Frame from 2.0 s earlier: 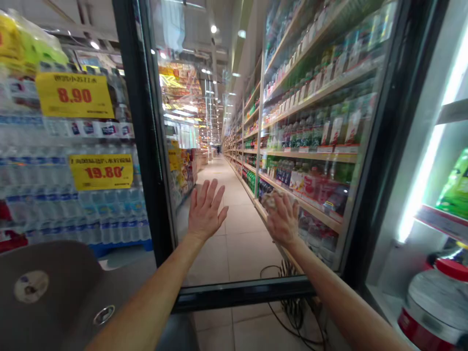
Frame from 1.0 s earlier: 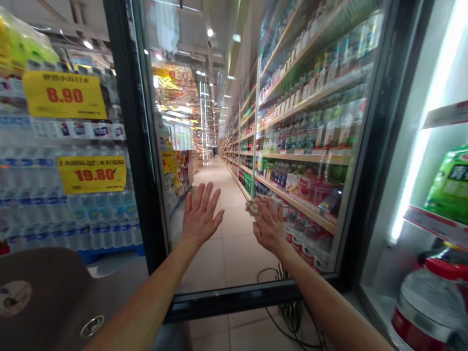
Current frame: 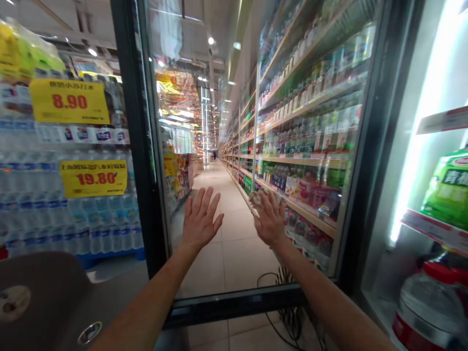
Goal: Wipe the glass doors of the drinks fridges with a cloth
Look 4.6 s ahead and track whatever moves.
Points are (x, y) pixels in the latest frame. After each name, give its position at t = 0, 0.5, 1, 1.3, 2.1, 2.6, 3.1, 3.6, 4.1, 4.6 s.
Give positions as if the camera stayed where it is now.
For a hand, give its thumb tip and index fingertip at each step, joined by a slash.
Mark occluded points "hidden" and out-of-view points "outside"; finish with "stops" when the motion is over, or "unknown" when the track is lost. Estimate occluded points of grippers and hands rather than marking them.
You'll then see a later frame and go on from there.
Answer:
small beige cleaning cloth: (262, 201) (259, 202) (255, 203) (318, 195) (281, 201) (278, 198) (264, 190) (264, 184) (277, 177) (329, 161)
right hand: (257, 215)/(253, 200) (255, 217)/(250, 201) (251, 217)/(247, 201) (301, 201)/(310, 183) (270, 215)/(268, 198) (263, 212)/(264, 195) (252, 205)/(253, 186) (251, 199)/(252, 181) (259, 191)/(262, 173) (313, 163)/(324, 148)

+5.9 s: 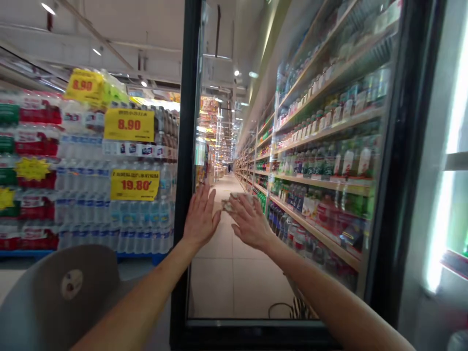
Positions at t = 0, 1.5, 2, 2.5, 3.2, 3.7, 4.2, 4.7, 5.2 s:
small beige cleaning cloth: (235, 204) (249, 198) (251, 230) (289, 183) (372, 170) (364, 174) (333, 157) (277, 177) (275, 157)
framed glass fridge door: (287, 162) (288, 163) (287, 162) (280, 165) (281, 165) (282, 156) (281, 158) (279, 149) (281, 144)
left hand: (219, 209)/(215, 189) (222, 214)/(221, 195) (220, 214)/(221, 195) (243, 196)/(240, 175) (242, 197)/(240, 176) (241, 196)/(240, 176) (241, 196)/(240, 175) (241, 196)/(238, 176) (239, 162)/(228, 139)
right hand: (234, 219)/(227, 204) (246, 213)/(238, 199) (254, 243)/(243, 234) (282, 197)/(278, 182) (360, 168)/(369, 157) (344, 176)/(352, 161) (320, 170)/(318, 154) (280, 191)/(269, 178) (267, 173)/(262, 153)

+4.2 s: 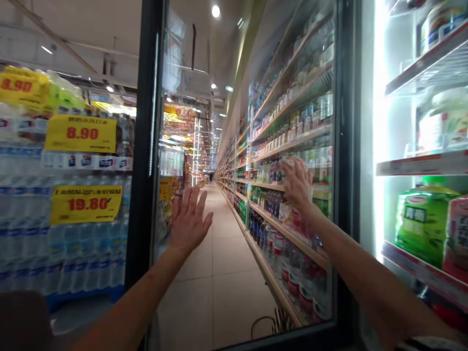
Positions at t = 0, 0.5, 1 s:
small beige cleaning cloth: (294, 169) (246, 190) (242, 170)
framed glass fridge door: (247, 171) (245, 162) (246, 158)
left hand: (210, 211)/(206, 190) (209, 212)/(205, 191) (204, 177)/(193, 153)
right hand: (285, 180)/(282, 165) (249, 203)/(238, 191) (235, 186)/(229, 167)

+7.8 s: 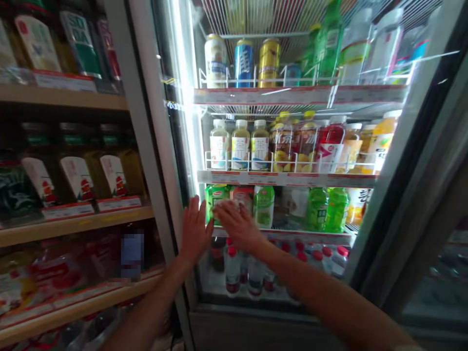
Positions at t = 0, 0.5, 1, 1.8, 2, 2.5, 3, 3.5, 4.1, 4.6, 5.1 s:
small beige cleaning cloth: (227, 209) (257, 217) (325, 209) (295, 203) (264, 217) (239, 208) (199, 206) (224, 219) (281, 194) (293, 209) (308, 210)
left hand: (211, 219)/(204, 202) (212, 219)/(202, 200) (236, 210)/(225, 192) (237, 215)/(231, 197) (230, 223)/(232, 205) (206, 229)/(201, 211) (184, 236)/(181, 215) (197, 235)/(196, 214) (238, 231)/(237, 211) (258, 234)/(260, 214) (281, 223)/(283, 203)
right hand: (227, 227)/(213, 213) (260, 231)/(246, 220) (325, 220)/(322, 201) (288, 218)/(288, 200) (264, 229)/(248, 218) (240, 226)/(224, 213) (205, 224)/(187, 214) (227, 235)/(209, 226) (275, 214)/(268, 196) (289, 227)/(281, 211) (304, 224)/(297, 206)

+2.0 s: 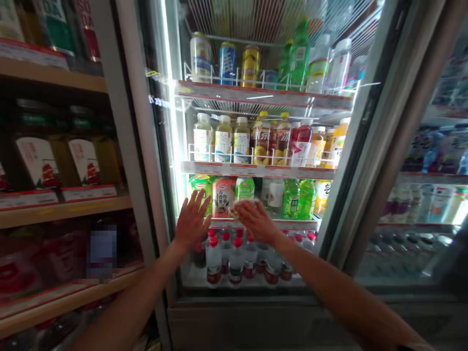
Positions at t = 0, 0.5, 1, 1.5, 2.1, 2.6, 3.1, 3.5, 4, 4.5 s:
small beige cleaning cloth: (243, 208) (219, 200) (179, 198) (205, 210) (259, 186) (269, 200) (282, 201) (301, 187) (334, 186) (330, 186)
left hand: (211, 214)/(213, 196) (185, 220)/(180, 202) (162, 227)/(160, 206) (176, 226)/(175, 206) (218, 221)/(217, 202) (237, 223)/(239, 204) (258, 212)/(260, 193) (259, 208)/(263, 191) stops
right hand: (242, 219)/(228, 209) (220, 216)/(204, 203) (185, 215)/(166, 205) (207, 226)/(189, 217) (253, 205)/(247, 188) (265, 216)/(258, 201) (278, 213)/(273, 197) (292, 202)/(290, 186) (319, 198)/(324, 181) (318, 195)/(326, 178)

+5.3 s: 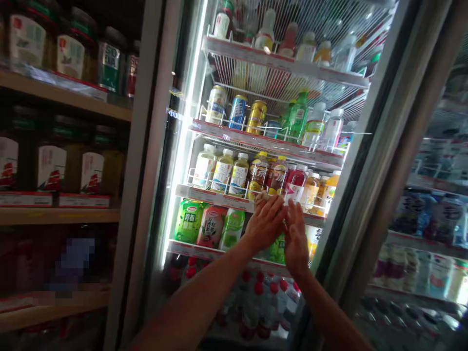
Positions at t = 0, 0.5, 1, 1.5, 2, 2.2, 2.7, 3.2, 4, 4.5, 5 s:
small beige cleaning cloth: (268, 205) (217, 184) (201, 171) (209, 166) (225, 165) (276, 201) (256, 213) (228, 215) (218, 224) (222, 225) (220, 249)
left hand: (285, 223)/(289, 206) (235, 194)/(235, 181) (219, 181)/(222, 165) (225, 175)/(226, 159) (241, 179)/(244, 162) (277, 216)/(289, 207) (256, 222)/(266, 212) (228, 230)/(243, 223) (221, 240)/(235, 234) (227, 239)/(240, 233) (215, 258)/(231, 257)
right hand: (294, 225)/(300, 201) (305, 217)/(312, 202) stops

